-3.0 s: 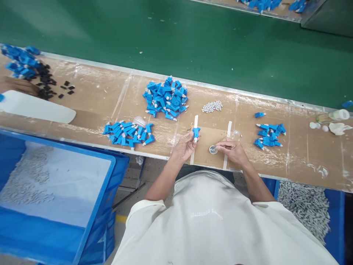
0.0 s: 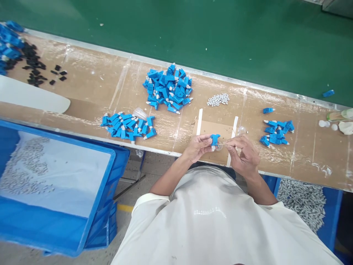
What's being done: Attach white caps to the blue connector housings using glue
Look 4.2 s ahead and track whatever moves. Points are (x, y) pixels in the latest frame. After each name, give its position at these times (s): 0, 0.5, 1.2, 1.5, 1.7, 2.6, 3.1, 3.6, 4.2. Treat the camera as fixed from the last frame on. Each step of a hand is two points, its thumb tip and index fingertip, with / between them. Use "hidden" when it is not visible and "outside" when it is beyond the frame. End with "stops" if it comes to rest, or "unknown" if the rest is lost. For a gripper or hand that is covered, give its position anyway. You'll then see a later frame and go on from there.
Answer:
blue connector housing: (215, 141) (210, 139) (199, 133) (200, 132) (199, 132) (210, 139) stops
thin wooden glue stick: (223, 144) (223, 144) hidden hidden hidden (220, 136) (222, 136) (220, 134) hidden
left hand: (214, 140)/(216, 137) (210, 139)/(212, 135) (196, 135)/(200, 130) (197, 133)/(203, 127) (195, 133)/(202, 127) (206, 141)/(213, 130) (208, 141)/(211, 129) (208, 143)/(206, 129) (210, 145)/(210, 131)
right hand: (228, 145)/(225, 146) (224, 143)/(222, 143) (213, 104)/(210, 107) (210, 105)/(209, 108) (209, 108)/(209, 110) (220, 145)/(219, 140) (216, 149)/(217, 145) (210, 147)/(213, 146) (212, 148)/(216, 142)

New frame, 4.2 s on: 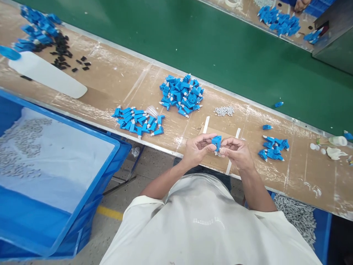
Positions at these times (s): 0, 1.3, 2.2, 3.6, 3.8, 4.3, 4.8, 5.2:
blue connector housing: (279, 105) (279, 105) (262, 108) (208, 145) (211, 146) (219, 151) (222, 156) (220, 156)
right hand: (219, 151)/(221, 147) (243, 136)/(241, 137) (256, 111)/(255, 107) (222, 151)/(219, 151) (223, 155)/(218, 155) (239, 151)/(234, 151) (236, 156)/(231, 154) (232, 156)/(227, 155)

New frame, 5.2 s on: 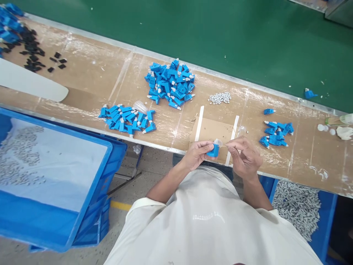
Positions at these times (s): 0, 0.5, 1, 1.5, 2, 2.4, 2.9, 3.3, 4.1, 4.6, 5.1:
blue connector housing: (213, 150) (211, 150) (210, 151) (208, 148) (201, 150) (202, 149) (201, 143) (201, 138) (219, 146) stops
left hand: (215, 145)/(215, 150) (211, 146)/(214, 150) (211, 146)/(214, 149) (208, 144)/(211, 147) (202, 147)/(203, 146) (201, 145)/(204, 146) (201, 141)/(203, 142) (202, 133)/(203, 134) (219, 142)/(219, 139) (215, 142)/(216, 140) (218, 142)/(217, 141)
right hand: (229, 148)/(224, 147) (235, 149)/(230, 148) (237, 145)/(233, 144) (225, 143)/(219, 142) (249, 110)/(247, 108) (233, 106)/(230, 108) (226, 102)/(231, 108) (230, 111)/(229, 115) (226, 141)/(224, 143) (220, 141)/(220, 143) (222, 142)/(223, 144)

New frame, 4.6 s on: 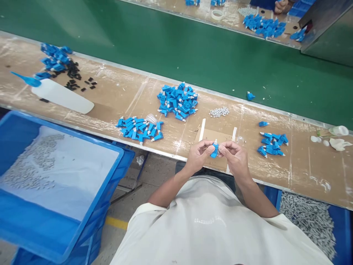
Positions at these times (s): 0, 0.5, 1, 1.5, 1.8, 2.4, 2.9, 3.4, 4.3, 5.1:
blue connector housing: (215, 149) (217, 150) (200, 123) (191, 123) (192, 125) hidden hidden hidden hidden hidden
blue connector housing: (250, 96) (250, 96) (250, 96) (239, 88) (244, 84) (248, 111) (260, 129) (241, 140) (215, 142) (215, 145)
left hand: (215, 147)/(216, 146) (217, 147)/(217, 148) (203, 121)/(201, 121) (194, 131)/(193, 126) (197, 132)/(198, 130) (190, 118)/(190, 113) (174, 98)/(163, 96) (222, 139)/(226, 132) (210, 143)/(211, 139) (203, 144)/(204, 142)
right hand: (219, 146)/(219, 149) (221, 147)/(222, 150) (228, 129)/(225, 131) (235, 91)/(241, 88) (240, 88)/(241, 89) (244, 112)/(244, 113) (252, 128)/(249, 126) (234, 143)/(230, 135) (226, 150)/(227, 145) (219, 153)/(215, 153)

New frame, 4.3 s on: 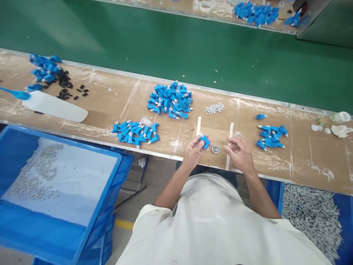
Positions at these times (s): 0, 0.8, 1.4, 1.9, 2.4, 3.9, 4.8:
blue connector housing: (205, 141) (204, 145) (213, 147) (215, 150) (213, 151) (206, 149) (204, 153)
left hand: (206, 141)/(208, 137) (200, 143)/(202, 141) (213, 145)/(215, 146) (216, 148)/(219, 151) (214, 147)/(217, 151) (209, 148)/(213, 149) (207, 151)/(211, 152)
right hand: (223, 147)/(225, 142) (218, 151)/(213, 150) (230, 142)/(227, 141) (228, 145)/(224, 144) (225, 147)/(221, 145) (228, 145)/(226, 143) (219, 148)/(217, 144)

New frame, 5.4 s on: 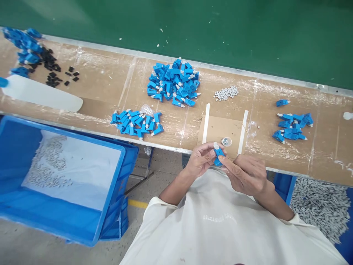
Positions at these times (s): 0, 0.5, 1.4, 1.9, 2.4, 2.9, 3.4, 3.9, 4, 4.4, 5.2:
blue connector housing: (218, 155) (217, 154) (220, 153) (219, 154) (217, 153) (218, 152) (216, 150) (104, 118) (105, 117) (92, 113) (108, 119)
left hand: (217, 152)/(219, 149) (216, 151)/(217, 148) (217, 151)/(222, 149) (216, 152)/(222, 150) (212, 151)/(220, 148) (213, 149)/(221, 148) (214, 149)/(221, 148) (98, 114)/(100, 112) (101, 112)/(104, 110) (93, 109)/(95, 113) (104, 117)/(109, 125)
right hand: (225, 166)/(220, 155) (220, 166)/(214, 156) (226, 166)/(217, 161) (223, 165)/(218, 156) (222, 162)/(216, 151) (221, 161)/(214, 154) (218, 162)/(213, 155) (220, 154)/(214, 151) (219, 154)/(214, 152) (216, 155)/(210, 153) (217, 153)/(212, 154)

